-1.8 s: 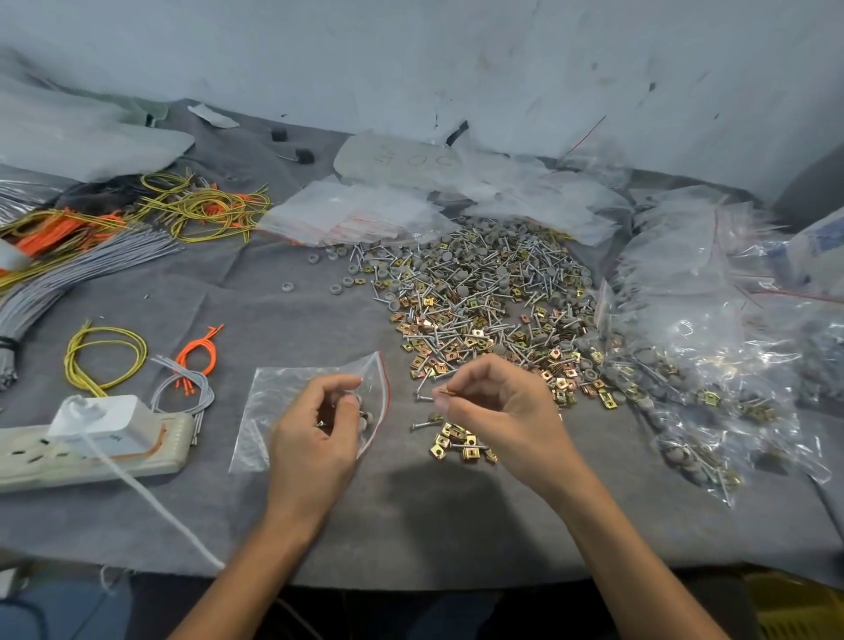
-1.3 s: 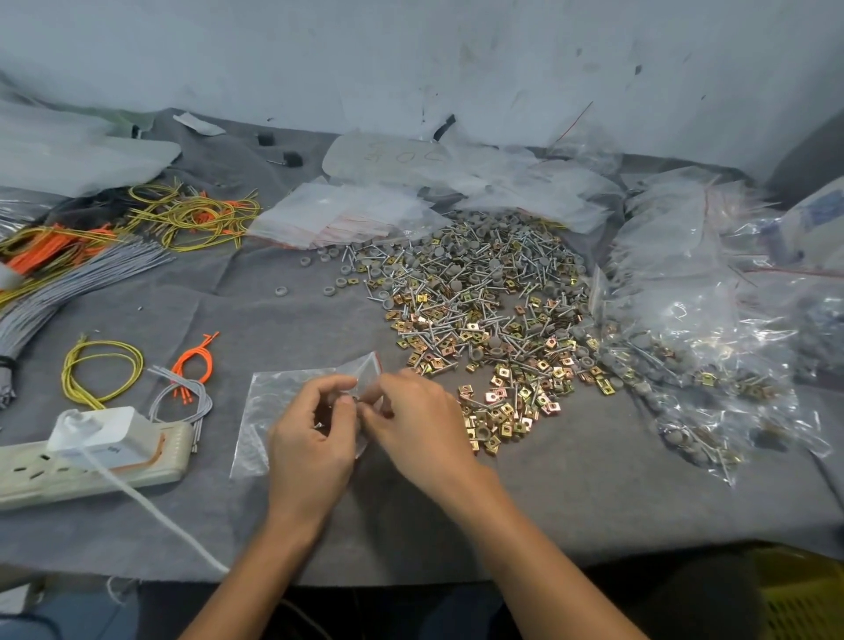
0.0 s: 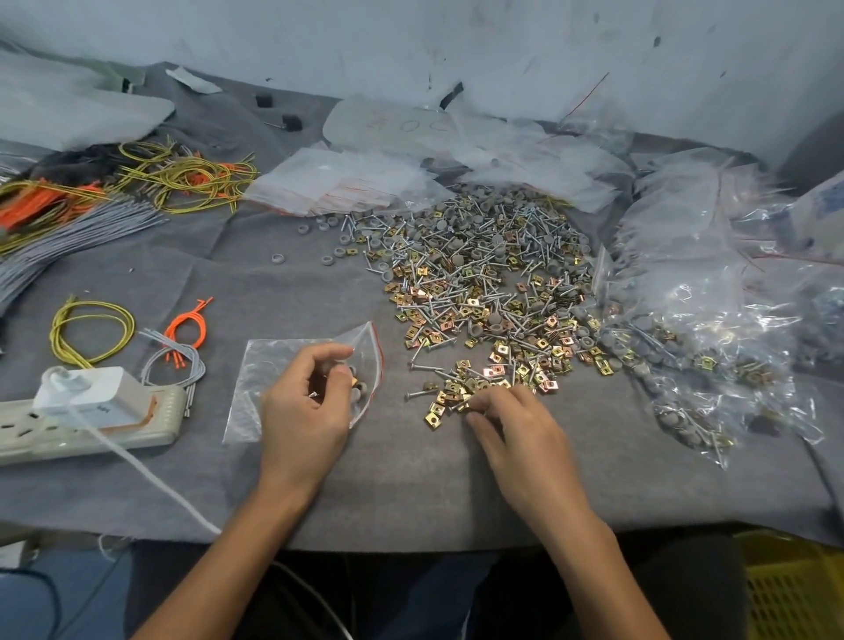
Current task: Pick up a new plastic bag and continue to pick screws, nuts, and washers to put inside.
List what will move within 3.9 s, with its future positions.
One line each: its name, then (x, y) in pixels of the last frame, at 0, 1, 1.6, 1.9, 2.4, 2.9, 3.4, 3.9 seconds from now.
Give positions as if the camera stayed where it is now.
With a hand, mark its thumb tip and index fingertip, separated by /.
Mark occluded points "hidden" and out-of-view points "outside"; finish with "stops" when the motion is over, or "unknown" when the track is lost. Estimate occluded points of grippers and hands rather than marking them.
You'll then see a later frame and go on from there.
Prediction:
small brass clip nut: (472, 402) hidden (621, 399) stops
right hand: (471, 412)/(470, 404) (571, 403)/(572, 380) (435, 404)/(439, 413) (382, 376)/(374, 374) (444, 361)/(440, 363) (442, 382)/(453, 389) (353, 371)/(359, 376) (457, 353)/(457, 358)

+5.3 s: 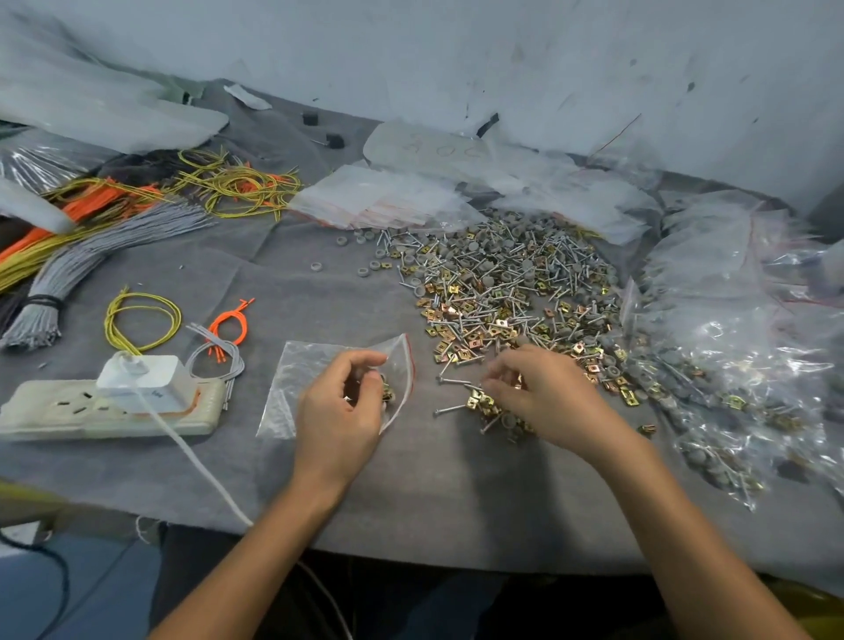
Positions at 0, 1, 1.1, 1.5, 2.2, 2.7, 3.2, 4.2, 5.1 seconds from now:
brass clip nut cluster: hidden hidden hidden hidden hidden hidden (486, 404) (646, 447) (646, 447)
right hand: (482, 383)/(484, 388) (399, 380)/(403, 381) (390, 383)/(389, 379) (490, 369)/(482, 367) (475, 407)/(481, 397) (464, 399)/(462, 399) (473, 395)/(477, 397) (523, 416)/(520, 419) (494, 385)/(479, 385)

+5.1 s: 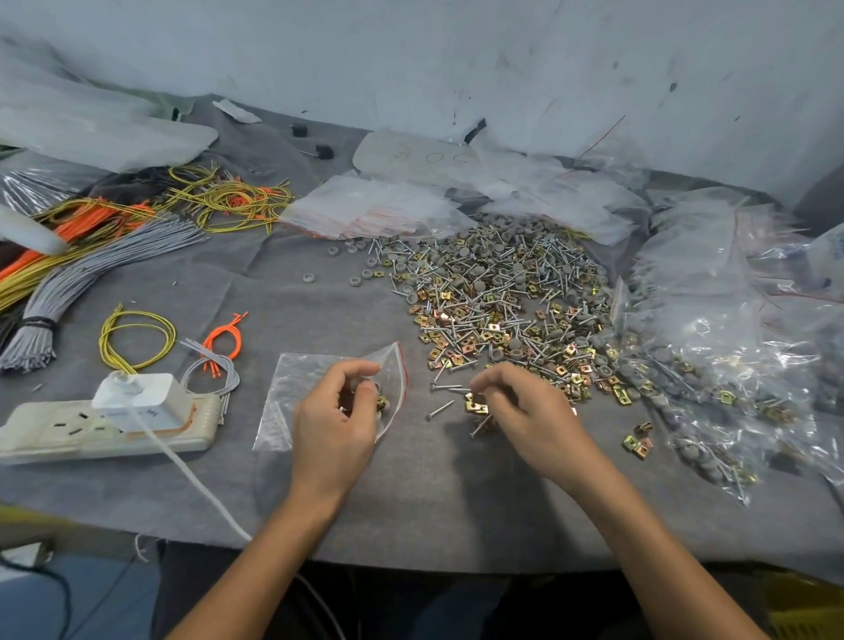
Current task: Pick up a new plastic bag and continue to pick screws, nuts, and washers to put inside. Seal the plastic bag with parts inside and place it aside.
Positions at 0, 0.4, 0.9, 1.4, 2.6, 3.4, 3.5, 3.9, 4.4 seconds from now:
clear zip bag with red seal: (330, 399) (327, 400) (330, 398) (330, 398) (338, 403) (413, 373) (439, 402) (454, 400) (474, 422)
left hand: (368, 383)/(379, 372) (366, 383)/(379, 369) (369, 384)/(381, 372) (368, 383)/(381, 373) (415, 437)/(394, 396) (383, 320)/(384, 317) (404, 328)/(404, 327) (425, 352)/(433, 348) (426, 342)/(429, 341)
right hand: (486, 390)/(471, 390) (387, 379)/(379, 372) (451, 372)/(439, 377) (464, 403)/(474, 397) (411, 364)/(391, 357) (487, 291)/(475, 266) (445, 337)/(436, 290) (448, 341)/(449, 344) (517, 352)/(517, 348)

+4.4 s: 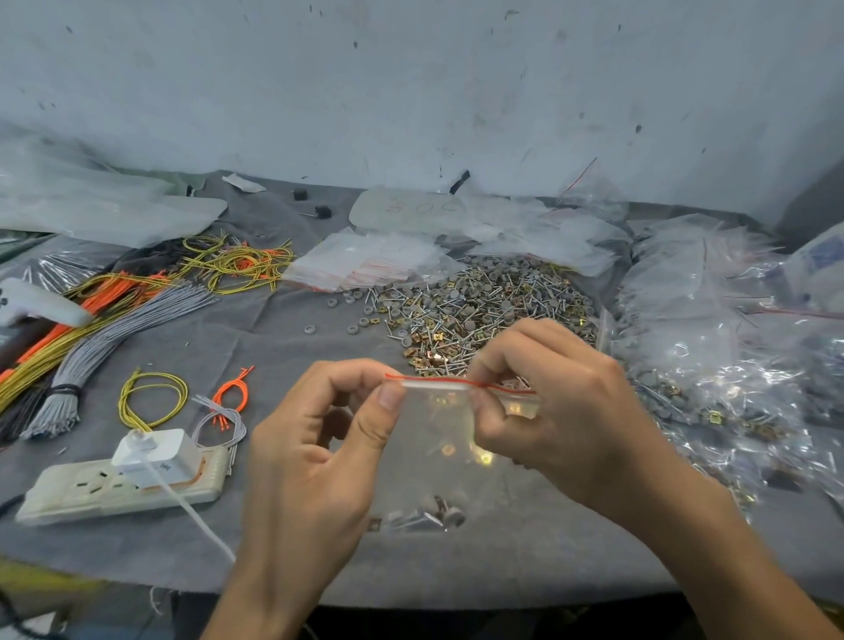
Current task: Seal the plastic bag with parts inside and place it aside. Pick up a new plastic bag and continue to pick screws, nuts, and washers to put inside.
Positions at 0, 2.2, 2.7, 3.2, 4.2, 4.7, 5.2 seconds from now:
clear zip bag with red seal: hidden hidden hidden hidden (417, 419) (380, 414) (349, 410)

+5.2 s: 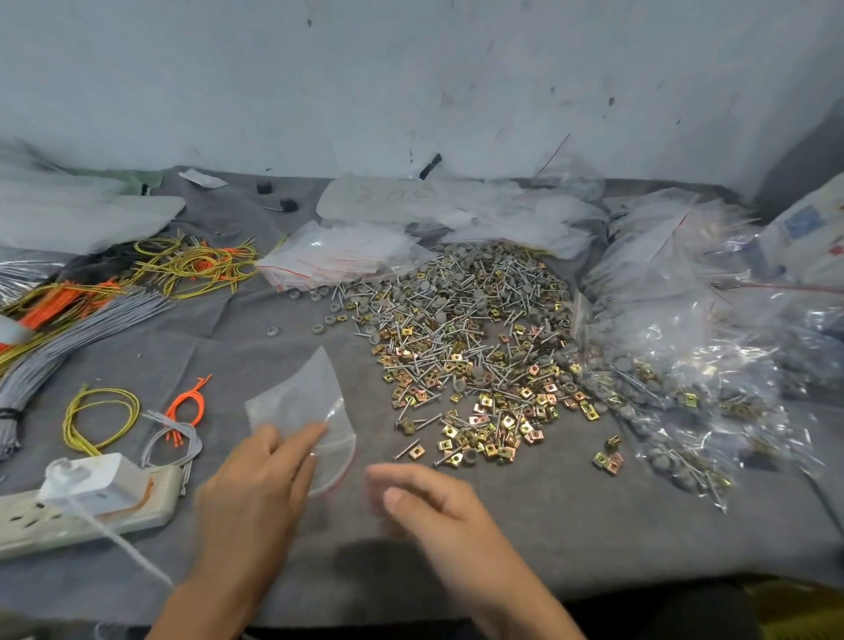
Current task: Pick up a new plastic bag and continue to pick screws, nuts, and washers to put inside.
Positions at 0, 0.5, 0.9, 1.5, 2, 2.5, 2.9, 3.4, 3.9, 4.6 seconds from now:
clear zip bag with red seal: (303, 420) (299, 414) (297, 415) (292, 419) (295, 419) (301, 417) (303, 418) (304, 418) (301, 417) (288, 428)
silver screw: hidden hidden hidden hidden hidden hidden hidden (488, 338) (373, 403) hidden
left hand: (305, 458)/(312, 434) (355, 439)/(361, 432) (343, 441)/(352, 425) (341, 437)/(349, 422) (348, 426)/(353, 412) (345, 428)/(350, 410) (347, 429)/(354, 412) (347, 430)/(356, 415) (346, 426)/(355, 413) (343, 426)/(346, 407)
right hand: (378, 501)/(358, 483) (449, 366)/(440, 356) (407, 360)/(417, 342) (435, 344)/(432, 353) (450, 338)/(443, 336) (352, 418)/(346, 409) (489, 338)/(474, 338) (494, 338)/(493, 349) (386, 405)/(382, 414) (365, 417)/(364, 415)

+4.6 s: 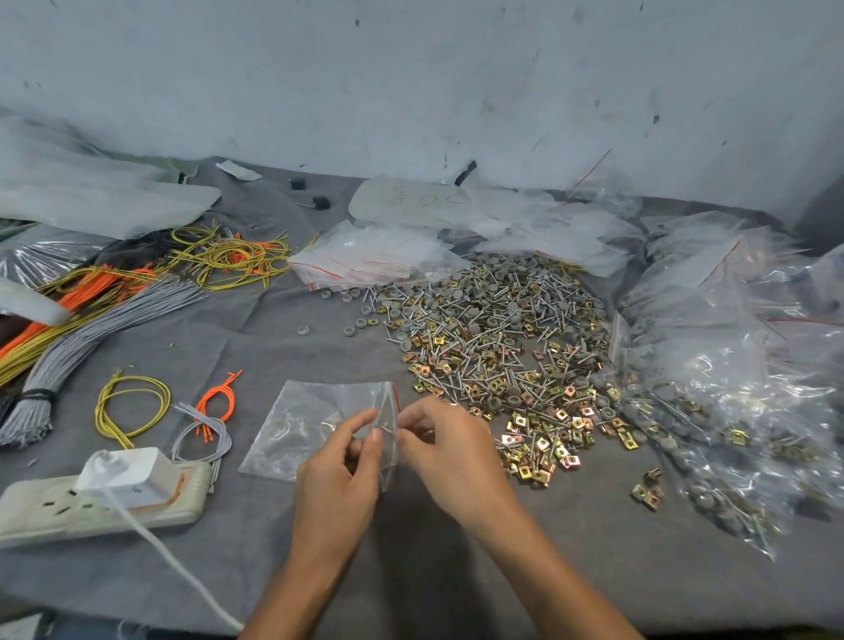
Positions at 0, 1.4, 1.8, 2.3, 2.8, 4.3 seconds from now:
right hand: (400, 428)/(399, 425) (392, 431)/(397, 431) (441, 395)/(437, 394) (508, 374)/(508, 379) (516, 356)/(515, 361) (539, 382)/(540, 384)

